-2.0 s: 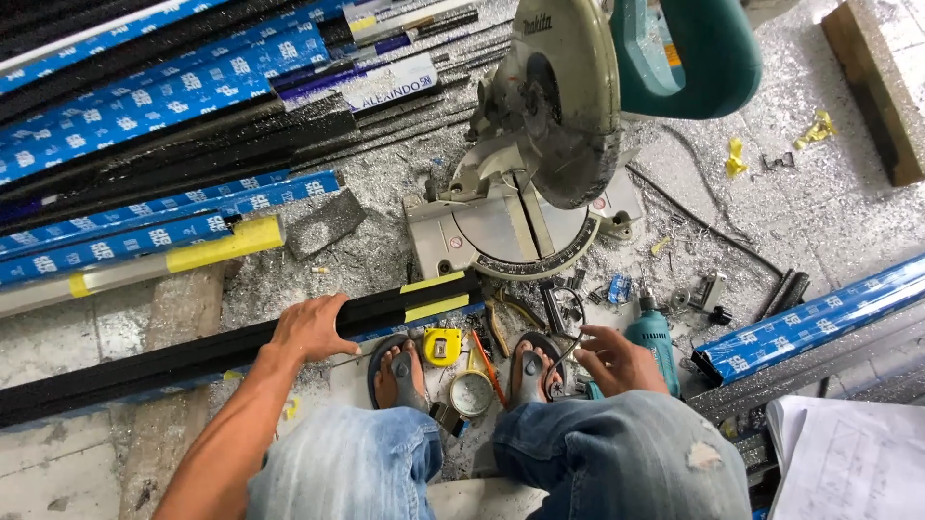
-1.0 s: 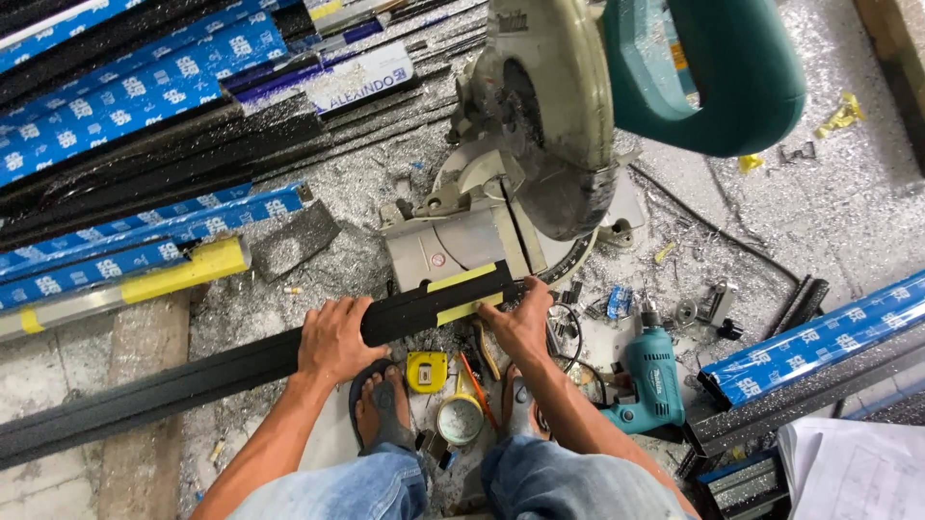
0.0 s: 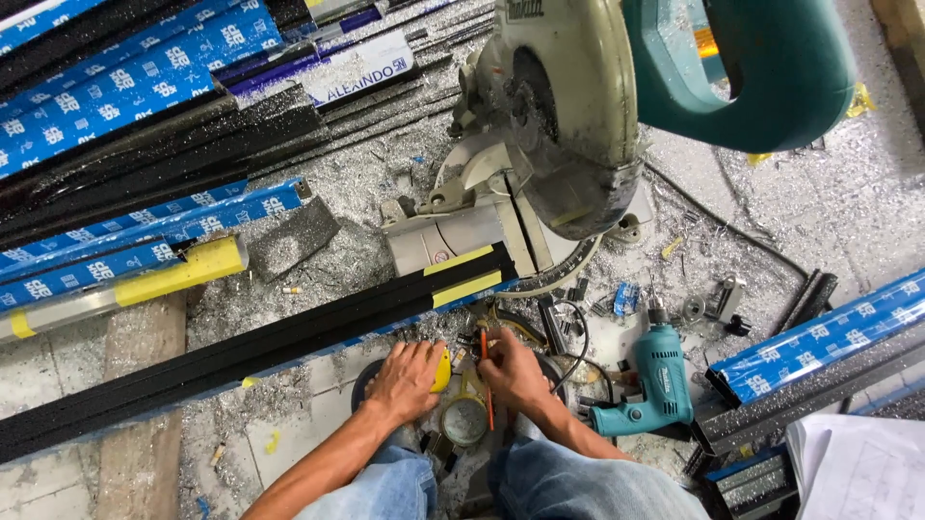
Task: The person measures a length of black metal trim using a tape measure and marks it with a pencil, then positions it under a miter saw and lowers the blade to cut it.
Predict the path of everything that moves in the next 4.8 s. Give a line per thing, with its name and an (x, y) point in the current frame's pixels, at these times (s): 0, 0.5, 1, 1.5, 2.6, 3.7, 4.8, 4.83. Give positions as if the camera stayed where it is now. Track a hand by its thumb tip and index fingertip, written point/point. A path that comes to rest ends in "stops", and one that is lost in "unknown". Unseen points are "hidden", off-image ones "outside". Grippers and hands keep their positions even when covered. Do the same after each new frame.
yellow tape measure: (438, 371) (464, 369) (380, 357) (389, 359) (391, 358) (391, 357) (413, 395) (415, 396)
orange pencil: (487, 378) (514, 342) (544, 259) (543, 267) (540, 258) (539, 259) (489, 419) (485, 420)
left hand: (432, 393)/(441, 348) (460, 410)/(480, 340) (405, 309)/(383, 317) (399, 307)/(396, 297) (398, 306)/(396, 296) (401, 307)/(398, 298) (440, 362)/(436, 324) (442, 362)/(436, 326)
right hand: (482, 367)/(484, 343) (485, 359)/(476, 335) (517, 267)/(521, 258) (553, 281)/(552, 238) (498, 272)/(488, 269) (493, 274)/(486, 268) (485, 396)/(458, 371) (489, 394)/(461, 369)

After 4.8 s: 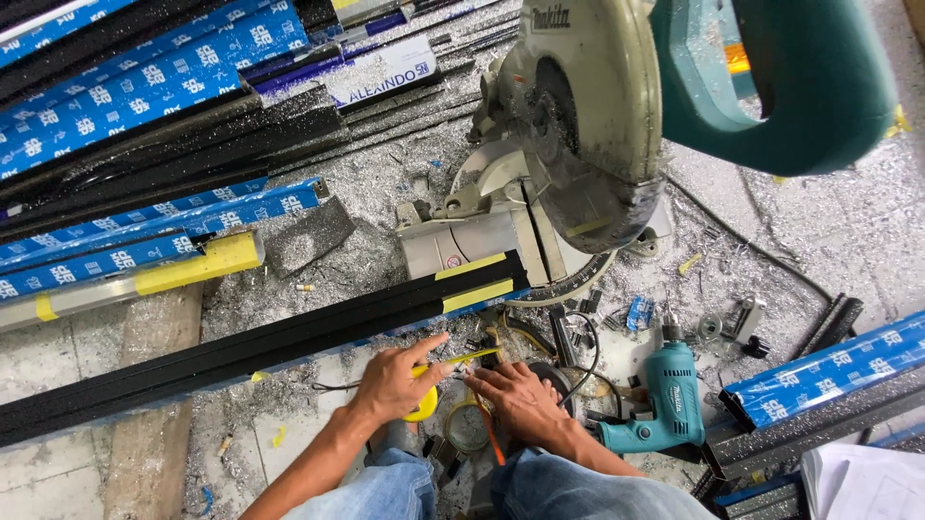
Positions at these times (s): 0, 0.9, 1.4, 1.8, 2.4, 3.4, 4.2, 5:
long black metal trim: (263, 348) (262, 351) (285, 311) (280, 297) stops
yellow tape measure: (419, 400) (436, 381) stops
teal and grey miter saw: (578, 133) (579, 123) (583, 121) (585, 140) (577, 170) (578, 182) stops
left hand: (447, 368)/(444, 331) (390, 341)/(369, 289) (430, 293)/(392, 244) (430, 285)/(399, 232) (431, 286)/(397, 232) (433, 287)/(398, 224) stops
right hand: (494, 402)/(467, 375) (718, 54)/outside (711, 67)/outside (705, 140)/outside (686, 231)/(771, 95) (682, 245)/(765, 133) (681, 248)/(763, 140) (682, 252)/(762, 147)

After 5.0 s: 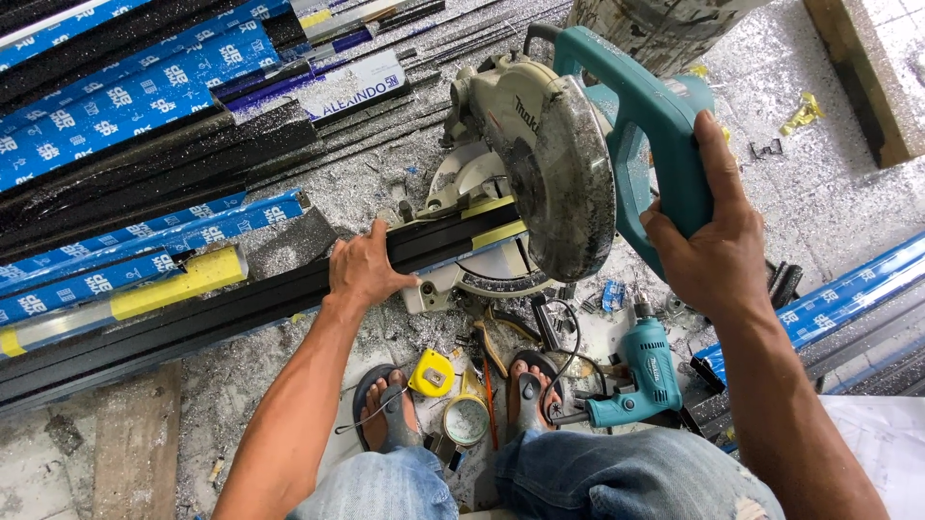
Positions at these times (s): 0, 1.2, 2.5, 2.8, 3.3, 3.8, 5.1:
right hand: (651, 216)/(708, 118) (649, 229)/(705, 140) (648, 232)/(704, 147) (659, 204)/(715, 91) (654, 208)/(711, 98) (653, 213)/(708, 111) (648, 231)/(704, 142)

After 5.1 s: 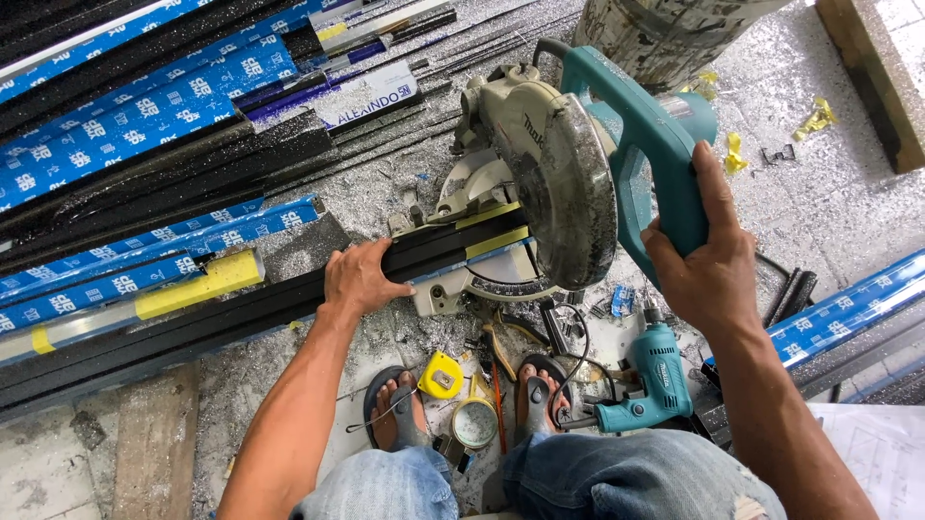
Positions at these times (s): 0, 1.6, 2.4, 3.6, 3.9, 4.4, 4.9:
long black metal trim: (267, 308) (265, 309) (267, 327) (283, 358) stops
teal and grey miter saw: (555, 185) (557, 176) (564, 157) (571, 139) stops
pliers with black and yellow handles: (509, 337) (509, 337) (509, 337) (555, 347) (548, 338) (549, 344) (556, 329)
left hand: (414, 289)/(387, 239) (413, 290)/(387, 240) (393, 310)/(368, 262) (417, 325)/(391, 304) (420, 331)/(394, 310) (414, 334)/(393, 320) (433, 331)/(407, 319)
right hand: (652, 234)/(706, 147) (660, 209)/(705, 110) (717, 59)/(763, 8) (547, 379)/(556, 383) (537, 372)/(548, 376) (548, 372)/(554, 374) (549, 361)/(559, 363)

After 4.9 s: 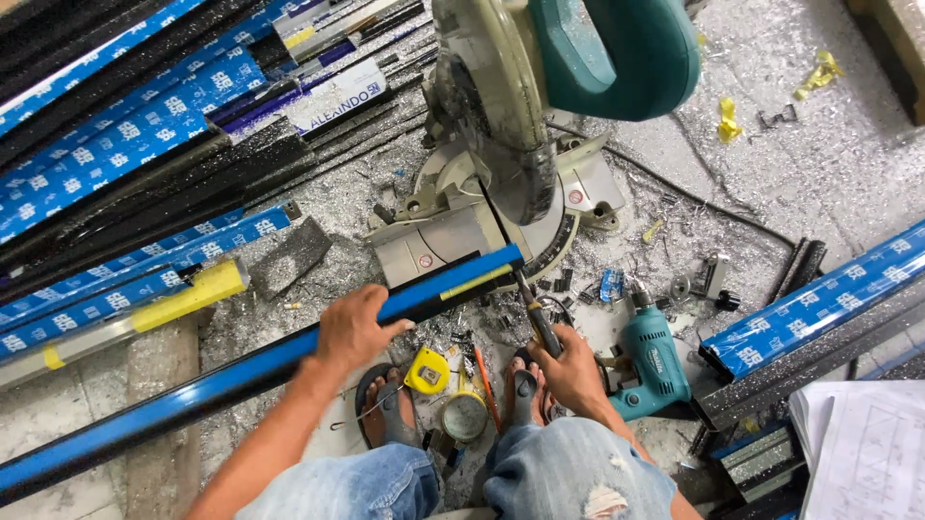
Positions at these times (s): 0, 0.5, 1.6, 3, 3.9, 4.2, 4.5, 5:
long black metal trim: (263, 365) (267, 371) (265, 367) (265, 370) (279, 364) (280, 370) (282, 377) (267, 364)
pliers with black and yellow handles: (538, 315) (538, 308) (538, 309) (527, 324) (534, 318) (535, 322) (528, 315) (531, 355)
left hand: (409, 326)/(382, 316) (415, 323)/(387, 308) (411, 324)/(385, 309) (406, 325)/(382, 307) (419, 323)/(393, 309) (423, 332)/(395, 310) (411, 336)/(396, 305) (379, 308)/(355, 293)
right hand: (529, 348)/(540, 350) (528, 348)/(538, 351) (528, 340)/(544, 346) (516, 357)/(530, 361) (518, 350)/(529, 352) (526, 355)/(539, 361) (519, 341)/(523, 351) (522, 374)/(523, 359)

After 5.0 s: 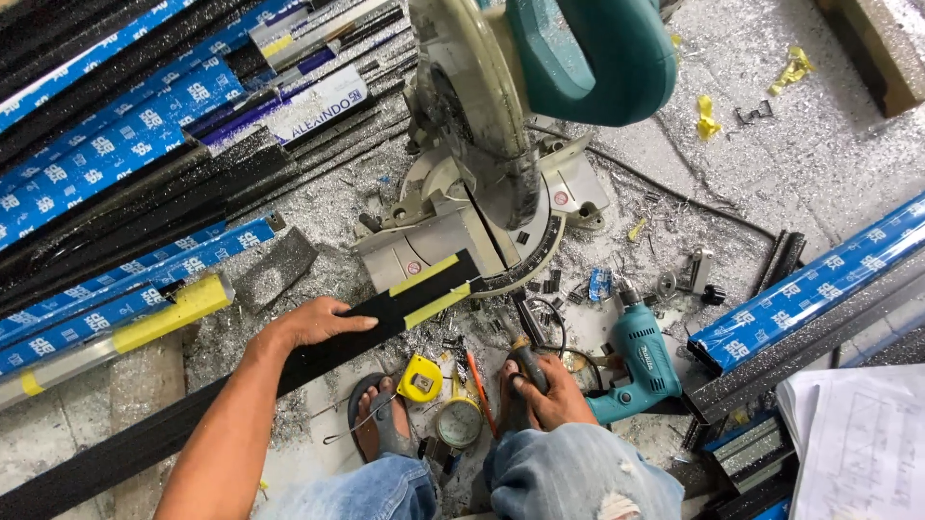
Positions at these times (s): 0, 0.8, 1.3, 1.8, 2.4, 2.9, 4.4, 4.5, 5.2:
long black metal trim: (260, 383) (232, 379) (226, 383) (220, 393) (222, 390) (222, 390) (241, 372) stops
pliers with black and yellow handles: (526, 363) (540, 326) (478, 358) (466, 360) (480, 354) stops
roll of yellow masking tape: (457, 423) (457, 423) (457, 423) (457, 423) (457, 423) (457, 423) (457, 423) (457, 423) (472, 407)
small dark metal profile offcut: (438, 454) (438, 454) (438, 454) (438, 454) (431, 458) (446, 456) (419, 273) stops
left hand: (371, 322)/(347, 307) (431, 293)/(393, 269) (433, 280)/(401, 268) (403, 314)/(384, 277) (407, 396)/(405, 382) (395, 341)/(385, 332) (431, 298)/(408, 243) (432, 297)/(409, 246) (435, 296)/(413, 249)
right hand: (518, 381)/(518, 366) (552, 342)/(552, 340) (501, 385)/(501, 367) (481, 379)/(480, 358) (462, 473)/(425, 452) (464, 472)/(428, 439) (439, 289)/(426, 244) (441, 295)/(433, 242) (484, 389)/(480, 385)

